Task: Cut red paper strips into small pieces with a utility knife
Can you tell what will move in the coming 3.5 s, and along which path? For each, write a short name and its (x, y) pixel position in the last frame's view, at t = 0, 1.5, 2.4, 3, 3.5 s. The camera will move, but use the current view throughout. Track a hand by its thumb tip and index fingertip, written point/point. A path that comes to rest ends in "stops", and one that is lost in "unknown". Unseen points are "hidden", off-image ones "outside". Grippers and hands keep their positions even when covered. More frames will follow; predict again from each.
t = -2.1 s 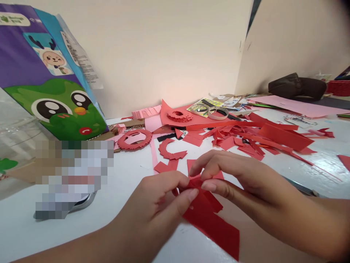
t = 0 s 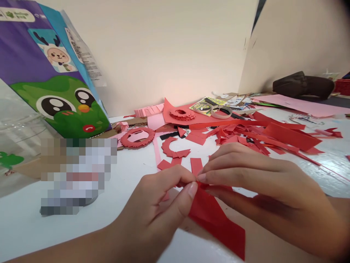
folded red paper piece: (206, 203) (197, 194) (207, 210) (205, 211) (202, 215)
left hand: (195, 182)/(198, 202) (192, 178)/(196, 194) (205, 190)/(207, 208) (211, 192)/(210, 212) (208, 191)/(206, 210)
right hand: (212, 187)/(199, 184) (218, 186)/(193, 190) (202, 182)/(209, 199) (201, 182)/(206, 197) (199, 183)/(204, 200)

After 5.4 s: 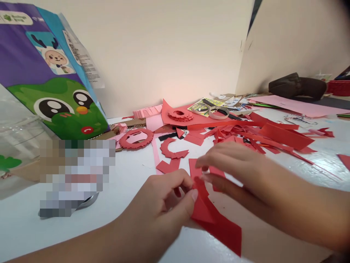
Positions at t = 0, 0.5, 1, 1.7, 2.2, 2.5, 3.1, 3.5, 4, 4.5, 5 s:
folded red paper piece: (202, 202) (201, 211) (204, 201) (207, 192) (198, 190) (201, 188) (213, 187) (208, 174) (208, 173) (214, 173) (212, 177)
left hand: (200, 190)/(194, 209) (205, 191)/(190, 214) (195, 185)/(195, 208) (199, 187)/(199, 205) (197, 179)/(212, 186) (198, 175)/(208, 188) (205, 191)/(203, 205) (202, 180)/(199, 198) (204, 182)/(201, 199) (202, 186)/(195, 200) (202, 190)/(191, 207)

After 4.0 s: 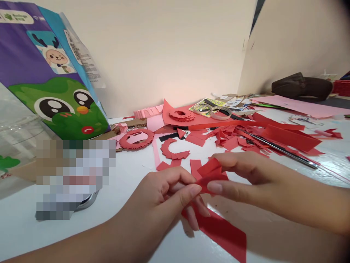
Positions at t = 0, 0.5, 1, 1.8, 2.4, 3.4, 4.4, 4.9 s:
folded red paper piece: (211, 176) (217, 176) (215, 180) (220, 192) (216, 198) (201, 207) (204, 181) (201, 179)
left hand: (206, 185)/(203, 204) (204, 189)/(197, 205) (204, 194)/(193, 212) (209, 207)/(192, 220) (206, 216)/(187, 236) (216, 214)/(205, 210) (198, 182)/(194, 206) (205, 182)/(194, 201)
right hand: (205, 191)/(211, 199) (206, 193)/(211, 206) (205, 197)/(218, 209) (204, 203)/(219, 217) (203, 212)/(210, 225) (208, 201)/(219, 222) (208, 172)/(212, 190) (208, 174)/(225, 196)

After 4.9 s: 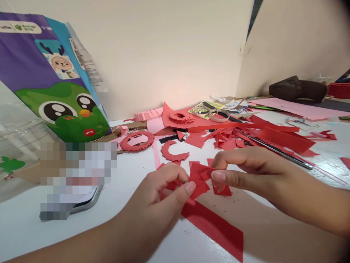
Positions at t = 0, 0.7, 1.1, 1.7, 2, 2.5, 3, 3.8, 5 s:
folded red paper piece: (199, 179) (194, 170) (194, 174) (197, 175) (196, 173) (198, 175) (197, 181) (196, 187) (194, 191)
left hand: (203, 181)/(193, 200) (194, 173)/(186, 193) (201, 183)/(197, 204) (202, 187)/(194, 206) (201, 189)/(197, 212) (207, 197)/(204, 215) (204, 195)/(201, 208) (205, 205)/(206, 215) (202, 188)/(196, 196)
right hand: (206, 174)/(222, 195) (209, 168)/(226, 179) (214, 186)/(205, 196) (209, 193)/(215, 189) (202, 187)/(207, 197) (201, 185)/(207, 201) (202, 189)/(208, 205) (201, 189)/(214, 208) (202, 198)/(206, 209)

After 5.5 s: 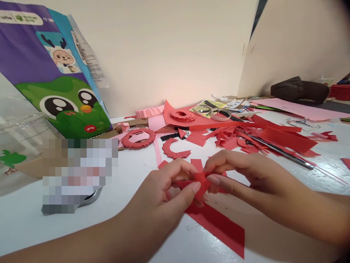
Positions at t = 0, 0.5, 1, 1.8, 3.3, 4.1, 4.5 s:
folded red paper piece: (200, 185) (201, 189) (201, 190) (202, 190) (200, 191) (208, 185) (203, 190)
left hand: (204, 181)/(206, 188) (197, 184)/(199, 187) (199, 186)/(208, 191) (205, 178)/(204, 195) (205, 184)/(200, 202) (205, 186)/(206, 203) (206, 185)/(212, 201)
right hand: (206, 178)/(205, 182) (211, 181)/(212, 187) (204, 189)/(209, 189) (205, 168)/(217, 191) (204, 183)/(218, 200) (212, 181)/(212, 186) (211, 196)/(207, 196)

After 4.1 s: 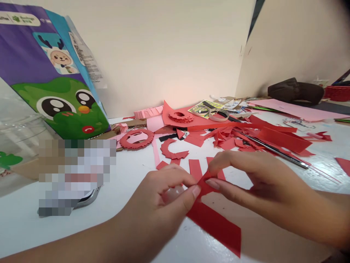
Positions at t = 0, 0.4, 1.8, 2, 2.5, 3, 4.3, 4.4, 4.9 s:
folded red paper piece: (205, 186) (199, 190) (200, 177) (199, 184) (200, 199) (203, 191) (201, 183) (200, 182) (196, 187)
left hand: (202, 187)/(203, 204) (202, 185)/(209, 201) (195, 175)/(200, 171) (196, 177)/(198, 187) (197, 181)/(193, 201) (200, 183)/(200, 204) (198, 188)/(194, 193) (197, 188)/(193, 192) (190, 184)/(195, 191)
right hand: (208, 182)/(208, 186) (207, 196)/(203, 197) (202, 177)/(206, 184) (200, 176)/(208, 196) (199, 189)/(209, 208) (201, 198)/(204, 207) (199, 185)/(207, 194) (201, 184)/(205, 189) (203, 182)/(204, 187)

